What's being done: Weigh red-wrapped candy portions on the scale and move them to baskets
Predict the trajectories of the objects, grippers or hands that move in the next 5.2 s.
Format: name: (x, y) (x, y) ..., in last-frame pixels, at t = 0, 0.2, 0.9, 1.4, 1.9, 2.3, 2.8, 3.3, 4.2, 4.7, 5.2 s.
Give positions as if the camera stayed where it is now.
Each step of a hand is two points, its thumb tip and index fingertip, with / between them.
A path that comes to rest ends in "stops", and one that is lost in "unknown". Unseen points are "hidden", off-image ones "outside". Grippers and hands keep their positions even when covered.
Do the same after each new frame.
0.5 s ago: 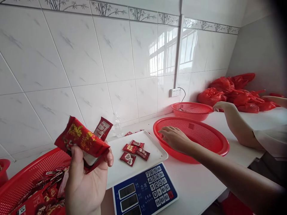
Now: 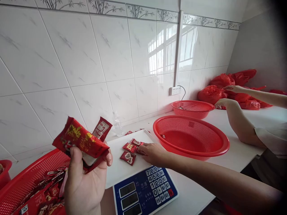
large red wedding candy packet: (82, 143) (82, 144) (83, 144) (87, 144) (120, 147) (134, 148) (134, 156) (140, 149) (142, 148) stops
small red packet with white label: (102, 129) (103, 129) (104, 129) (107, 129) (122, 133) (128, 134) (127, 140) (129, 148) stops
dark red candy packet: (140, 151) (144, 145) hidden hidden hidden hidden hidden hidden hidden hidden hidden
bunch of small red candy packets: (130, 150) (130, 150) (130, 150) (121, 153) (148, 142) (165, 134) (176, 144) stops
left hand: (74, 144)/(89, 139) (77, 145)/(92, 139) (77, 145)/(93, 140) (82, 145)/(95, 140) unknown
right hand: (142, 154)/(139, 152) (151, 144)/(146, 144) (125, 159)/(124, 143) (125, 158)/(120, 158) (144, 139)/(140, 139) (166, 134)/(163, 132) (143, 168)/(136, 156) (143, 159)/(141, 159) (159, 152)/(156, 150) stops

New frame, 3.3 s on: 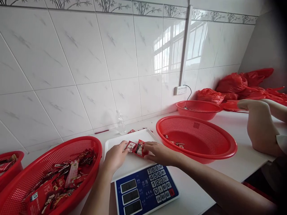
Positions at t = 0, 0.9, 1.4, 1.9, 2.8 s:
red and white patterned candy: hidden hidden hidden (84, 161) (131, 144)
left hand: (127, 148)/(128, 144) (91, 171)/(93, 169) unknown
right hand: (145, 157)/(143, 157) (161, 151)/(158, 149) stops

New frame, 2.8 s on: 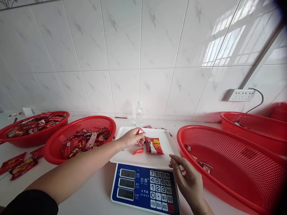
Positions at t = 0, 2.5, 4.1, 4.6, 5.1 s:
red and white patterned candy: (140, 137) (138, 150) stops
small bright red candy: hidden hidden hidden (101, 123) (127, 127)
left hand: (146, 133)/(144, 136) (110, 140)/(111, 138) (107, 145)/(108, 138) (106, 125)/(103, 125) (134, 128)/(131, 131)

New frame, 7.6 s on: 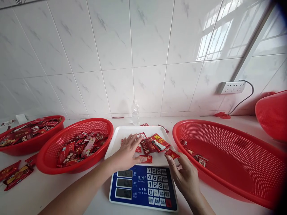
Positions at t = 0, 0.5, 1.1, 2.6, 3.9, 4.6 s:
small bright red candy: (172, 154) (173, 154) (171, 154) (143, 208) (119, 160) (112, 155)
left hand: (148, 159)/(143, 137) (167, 164)/(164, 143) (156, 164)/(156, 150) (144, 212)/(158, 203) (120, 159)/(123, 150) (112, 153)/(115, 146)
right hand: (167, 156)/(165, 153) (168, 155)/(166, 153) (167, 157)/(164, 155) (142, 203)/(140, 198) (148, 151)/(145, 153) (126, 160)/(122, 149)

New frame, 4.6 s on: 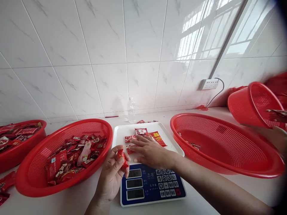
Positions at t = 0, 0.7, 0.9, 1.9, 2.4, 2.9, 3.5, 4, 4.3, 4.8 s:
large red wedding candy packet: (157, 139) (157, 139) (157, 139) (157, 139) (157, 139) (157, 139) (157, 139) (159, 138) (160, 135) (170, 128)
small bright red candy: (122, 159) (121, 159) (124, 161) (126, 162) (128, 164) (128, 163) (130, 165) (134, 168) (134, 168) (125, 169)
left hand: (124, 157)/(123, 148) (123, 156)/(122, 148) (124, 157)/(124, 150) (128, 160)/(128, 152) (129, 159)/(129, 152) (129, 161)/(129, 152) (132, 164)/(132, 154) (137, 168)/(136, 161) (134, 169)/(134, 162) (123, 169)/(126, 163)
right hand: (135, 160)/(128, 150) (131, 154)/(128, 148) (137, 143)/(136, 141) (152, 153)/(148, 137) (144, 155)/(139, 139) (149, 162)/(142, 147) (162, 153)/(155, 143) (159, 142)/(157, 137) (163, 138)/(159, 133) (176, 129)/(170, 125)

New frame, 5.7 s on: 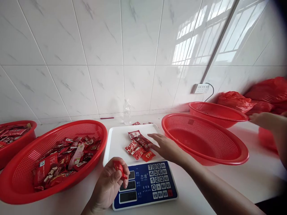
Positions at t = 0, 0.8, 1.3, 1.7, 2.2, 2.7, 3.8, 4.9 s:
small red packet with white label: (135, 134) (135, 134) (135, 134) (135, 134) (135, 134) (135, 134) (129, 141) hidden
red and white patterned candy: (138, 153) (138, 153) (138, 155) (137, 157) (140, 160) hidden hidden hidden
red and white patterned candy: (132, 147) (132, 147) (132, 147) (132, 147) (132, 147) (132, 147) (129, 153) hidden
long dark red snack packet: (143, 142) (175, 131) hidden hidden hidden hidden hidden hidden
small bright red candy: (120, 170) (121, 171) (121, 170) (122, 170) (122, 170) (122, 170) (123, 173) (126, 173)
left hand: (120, 170)/(122, 165) (120, 172)/(123, 166) (121, 170)/(124, 164) (121, 171)/(125, 165) (122, 172)/(125, 166) (122, 171)/(125, 166) (123, 173)/(127, 169) (129, 173)/(128, 172)
right hand: (150, 143)/(148, 135) (177, 132)/(173, 129) (142, 163)/(136, 151) (141, 168)/(134, 156) (139, 167)/(136, 156) (153, 142)/(153, 143) (128, 162)/(124, 148) (175, 138)/(175, 130)

